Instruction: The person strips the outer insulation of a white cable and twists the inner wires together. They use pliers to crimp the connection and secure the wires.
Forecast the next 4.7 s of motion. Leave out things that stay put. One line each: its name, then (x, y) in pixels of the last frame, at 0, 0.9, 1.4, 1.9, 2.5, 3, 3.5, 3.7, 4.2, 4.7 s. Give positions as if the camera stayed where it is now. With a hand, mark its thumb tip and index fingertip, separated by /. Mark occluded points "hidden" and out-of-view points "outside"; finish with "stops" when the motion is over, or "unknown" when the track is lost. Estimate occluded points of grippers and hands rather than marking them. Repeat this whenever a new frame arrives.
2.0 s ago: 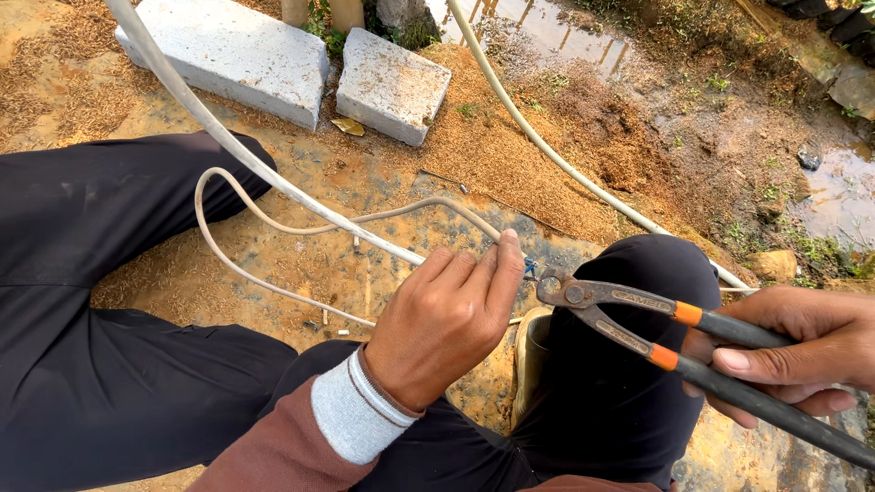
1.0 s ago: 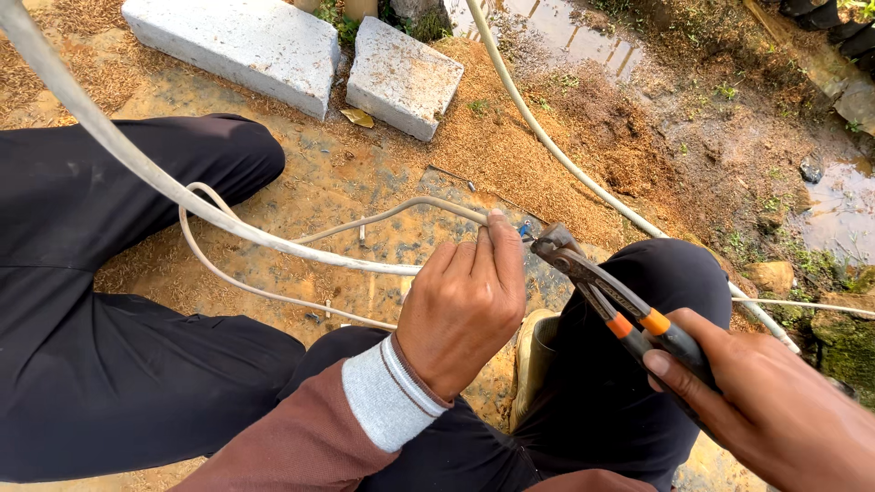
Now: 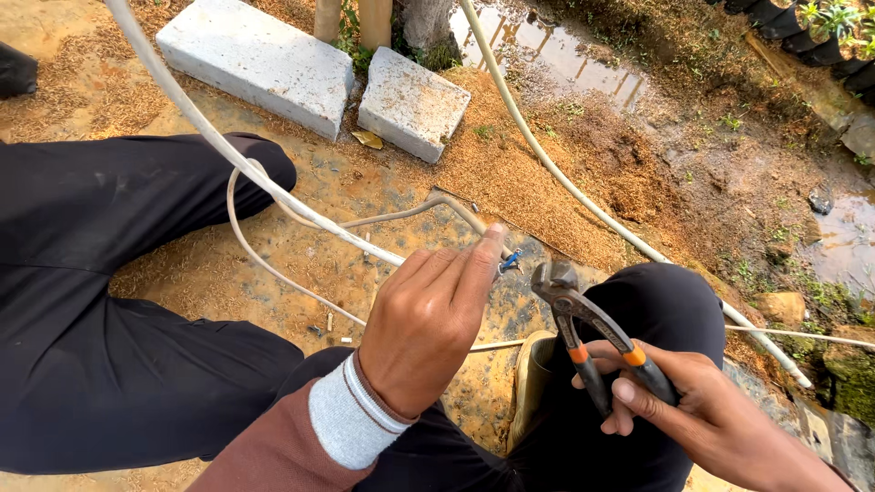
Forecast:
black pincer pliers with orange bands: (602, 323) (495, 306) (388, 237) (324, 286) (329, 239) (332, 251) (325, 274) (360, 291) (431, 371) (435, 358)
thick white cable: (239, 161) (68, 289) (60, 339) (25, 355) (136, 298) (37, 387) (66, 352) (65, 354) (77, 360) (68, 378)
thin beige cable: (349, 224) (210, 290) (182, 339) (152, 364) (204, 329) (137, 352) (156, 339) (134, 367) (113, 363) (107, 368)
left hand: (478, 273)/(493, 217) (367, 368)/(339, 354) (347, 422)/(314, 416) (314, 425)/(275, 415) (301, 406)/(255, 377) (306, 410)/(252, 380) (270, 427)/(252, 394) (239, 435)/(238, 399) (245, 442)/(247, 402) (264, 443)/(263, 408)
right hand: (617, 387)/(589, 354) (520, 370)/(483, 344) (404, 320)/(372, 290) (320, 352)/(288, 319) (331, 342)/(312, 320) (343, 337)/(317, 332) (338, 364)/(321, 337) (387, 338)/(367, 314) (475, 419)/(465, 425) (474, 396)/(462, 396)

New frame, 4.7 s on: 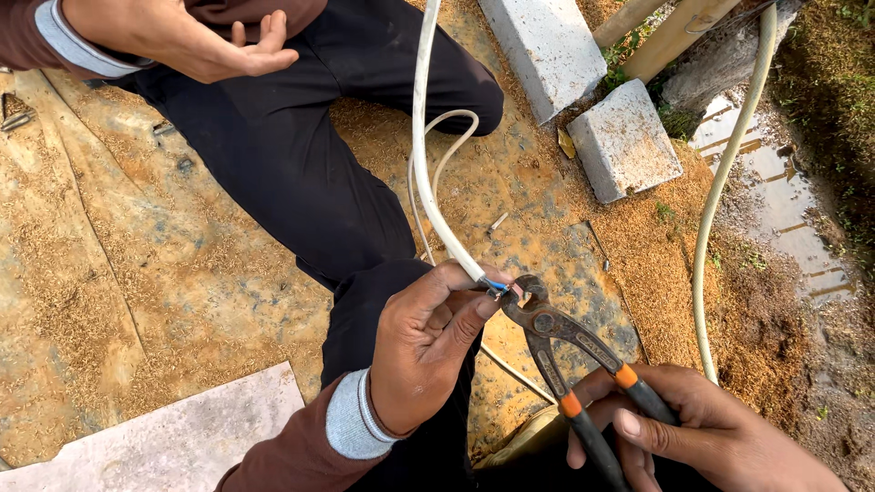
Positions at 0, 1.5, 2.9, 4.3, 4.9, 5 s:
black pincer pliers with orange bands: (595, 353) (647, 412) (669, 393) (625, 377) (642, 323) (640, 288)
thick white cable: (418, 150) (415, 186) (430, 166) (370, 149) (384, 153) (387, 152)
thin beige cable: (442, 164) (434, 154) (484, 171) (497, 166) (483, 171) (484, 173)
left hand: (489, 305)/(504, 281) (507, 331)/(508, 306) (537, 301)/(539, 282) (529, 301)/(528, 283) (523, 307)/(525, 290) (522, 311)/(524, 291)
right hand: (617, 410)/(586, 399) (688, 481)/(702, 442) (691, 450)/(692, 452) (607, 426)/(592, 412) (634, 384)/(611, 367) (625, 337)/(617, 346)

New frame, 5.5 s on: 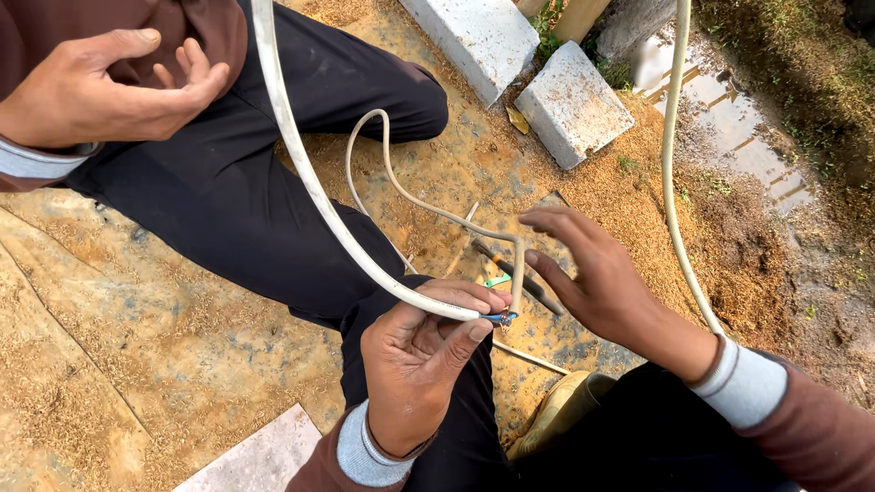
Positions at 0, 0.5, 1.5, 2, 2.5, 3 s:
thick white cable: (312, 184) (454, 143) (374, 10) (393, 3) outside outside
thin beige cable: (407, 195) (421, 185) (561, 129) (554, 133) (563, 126) (564, 115)
left hand: (486, 322)/(483, 301) (504, 308)/(465, 268) (581, 242)/(664, 191) (591, 239)/(638, 200) (603, 268)/(601, 233) (598, 257)/(595, 227)
right hand: (531, 266)/(530, 230) (565, 276)/(572, 259) (656, 225)/(688, 224) (649, 227)/(662, 223) (627, 281)/(620, 250) (619, 252)/(630, 240)

